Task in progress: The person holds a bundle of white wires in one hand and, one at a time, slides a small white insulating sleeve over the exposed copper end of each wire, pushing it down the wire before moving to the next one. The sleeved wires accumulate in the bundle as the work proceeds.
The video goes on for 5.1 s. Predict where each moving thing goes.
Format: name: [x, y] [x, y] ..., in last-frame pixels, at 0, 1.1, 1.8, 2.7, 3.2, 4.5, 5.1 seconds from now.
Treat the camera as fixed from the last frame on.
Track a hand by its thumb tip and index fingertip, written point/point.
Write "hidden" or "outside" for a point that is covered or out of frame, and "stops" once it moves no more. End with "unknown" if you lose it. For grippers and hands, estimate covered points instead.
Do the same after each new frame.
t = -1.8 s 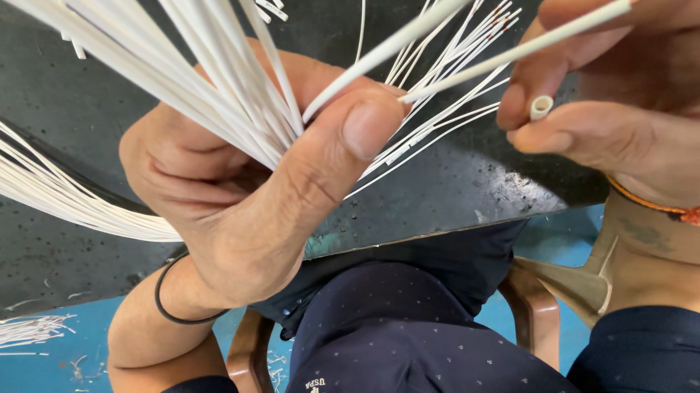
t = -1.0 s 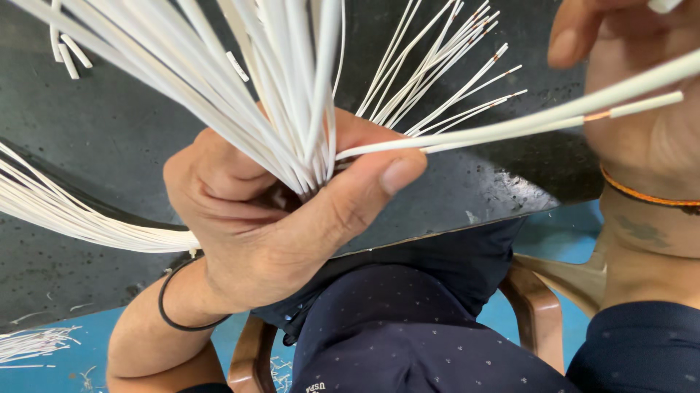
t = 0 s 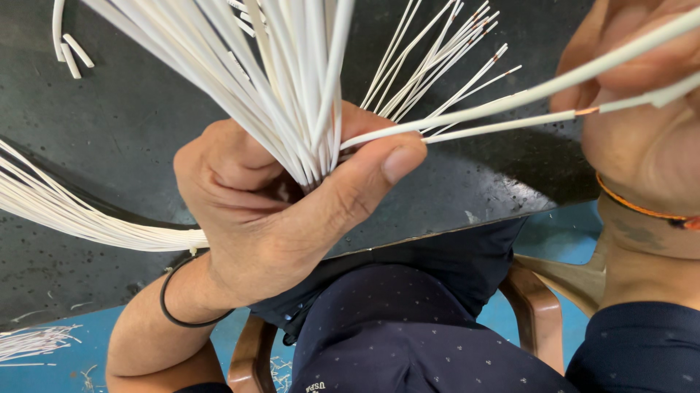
bundle of white wires: [302, 136] [323, 125] [329, 125] [340, 124] [231, 99] [249, 127] [250, 121]
small white insulating sleeve: [675, 92] [478, 135] [473, 133] [482, 139] hidden hidden hidden
left hand: [385, 157]/[376, 135] [394, 152]/[393, 145] [397, 155]/[392, 149] [403, 162]/[404, 152] [302, 122]/[320, 99] [331, 156]/[351, 117] [329, 148]/[356, 94]
right hand: [592, 103]/[600, 56] [468, 162]/[468, 96] [499, 162]/[490, 108] [546, 161]/[509, 117] [674, 65]/[608, 83] [604, 86]/[577, 86] [622, 9]/[590, 36]

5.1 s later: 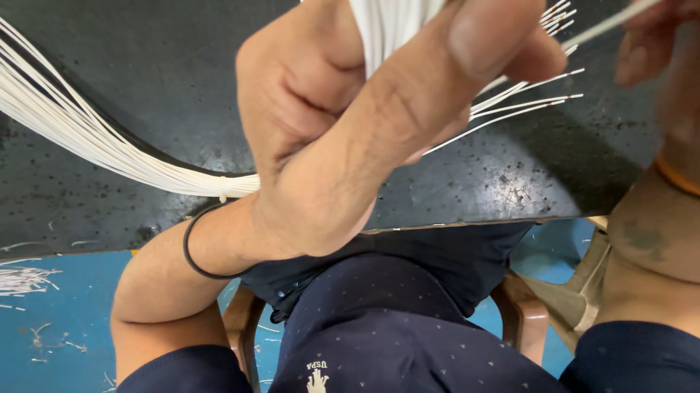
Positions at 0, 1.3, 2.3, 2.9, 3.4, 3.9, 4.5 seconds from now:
bundle of white wires: [392, 31] [344, 23] [372, 44] [346, 55] [350, 57] [353, 55] [372, 75]
small white insulating sleeve: hidden hidden hidden [694, 54] [652, 98] outside hidden
left hand: [483, 67]/[516, 18] [421, 30]/[429, 41] [446, 62]/[450, 49] [445, 78]/[442, 70] [450, 75]/[445, 70] [454, 80]/[449, 76] [457, 123]/[452, 113]

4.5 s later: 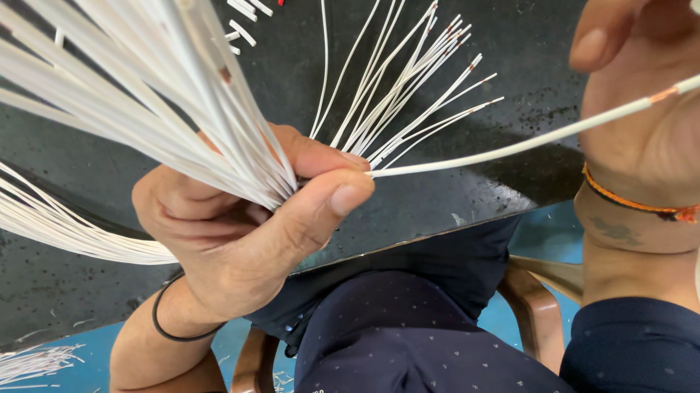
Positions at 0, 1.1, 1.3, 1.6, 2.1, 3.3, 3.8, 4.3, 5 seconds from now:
bundle of white wires: [249, 162] [249, 151] [253, 153] [258, 152] [263, 145] [238, 112] [170, 159] [301, 231] [382, 170]
small white insulating sleeve: hidden [684, 94] [679, 117] [670, 105] [577, 107] [345, 148] hidden hidden hidden
left hand: [344, 181]/[336, 174] [340, 168]/[334, 157] [342, 164]/[337, 154] [344, 163]/[340, 156] [342, 161]/[336, 155] [312, 136]/[327, 127] [264, 167]/[249, 147] [359, 290]/[338, 223] [392, 238]/[422, 186]
right hand: [614, 107]/[614, 72] [621, 111]/[623, 67] [619, 114]/[622, 70] [614, 120]/[619, 69] [553, 146]/[563, 84] [585, 118]/[566, 99] [556, 64]/[548, 64] unknown

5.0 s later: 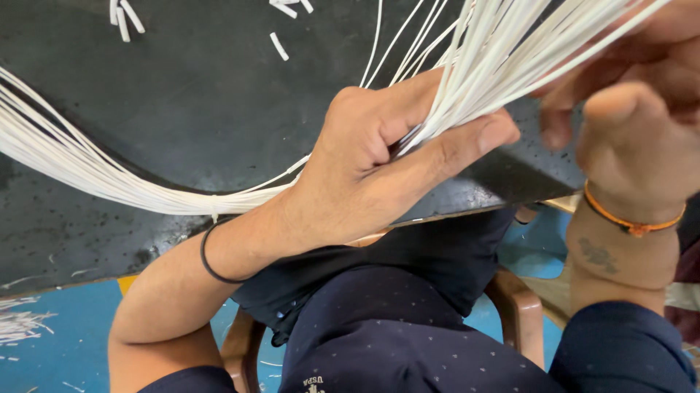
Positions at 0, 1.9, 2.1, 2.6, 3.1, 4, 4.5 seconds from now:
bundle of white wires: [476, 82] [345, 65] [352, 60] [350, 58] [359, 68] [365, 84] [367, 85]
small white insulating sleeve: hidden hidden [464, 7] [523, 72] [596, 37] [634, 40] [649, 68]
left hand: [479, 140]/[503, 104] [416, 69]/[423, 77] [425, 64]/[430, 70] [422, 65]/[425, 70] [432, 85]/[431, 84] [441, 121]/[438, 106] [444, 122]/[440, 115]

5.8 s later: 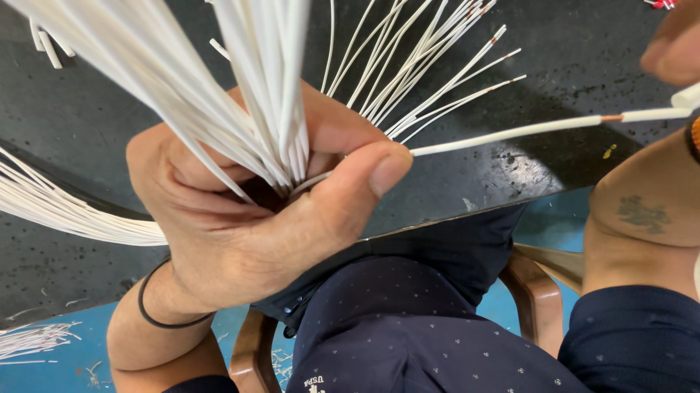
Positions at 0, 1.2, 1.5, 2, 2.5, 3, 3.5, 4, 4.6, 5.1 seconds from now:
bundle of white wires: [268, 140] [295, 136] [289, 116] [297, 116] [254, 225] [298, 197] [169, 259] [159, 263] [246, 118] [269, 99]
small white insulating sleeve: hidden [609, 95] [457, 116] [477, 108] hidden hidden hidden hidden hidden hidden
left hand: [381, 163]/[364, 159] [391, 158]/[386, 155] [383, 144]/[389, 141] [358, 140]/[377, 141] [174, 90]/[247, 157] [262, 104]/[301, 153] [294, 113]/[333, 149] [285, 121]/[340, 148] [275, 107]/[352, 129] [305, 117]/[356, 119]

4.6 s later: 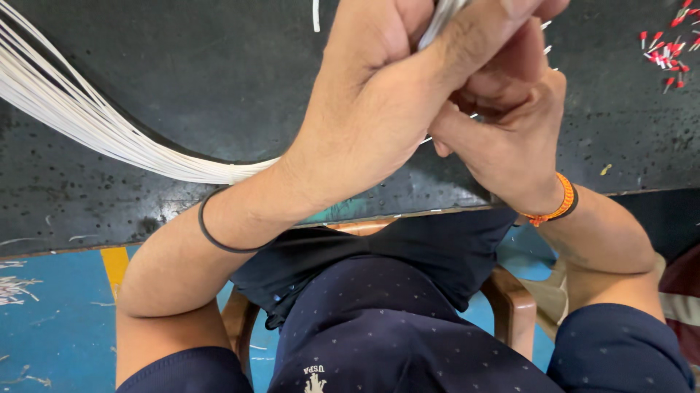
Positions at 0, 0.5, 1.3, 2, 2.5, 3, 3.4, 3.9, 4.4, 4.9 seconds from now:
bundle of white wires: [440, 22] [461, 11] [367, 10] [380, 11] outside [399, 1] [406, 4] [408, 14] [452, 33] [445, 27]
small white insulating sleeve: hidden hidden hidden hidden outside [660, 63] [667, 63] [641, 52] [622, 31] [602, 8]
left hand: [504, 1]/[523, 49] [512, 20]/[521, 45] [490, 13]/[490, 36] [475, 16]/[486, 25] outside outside/[499, 6] [503, 6]/[501, 20] [504, 19]/[504, 25] [537, 55]/[548, 57] [530, 40]/[552, 35]
right hand: [424, 105]/[424, 102] [575, 38]/[573, 39] unknown

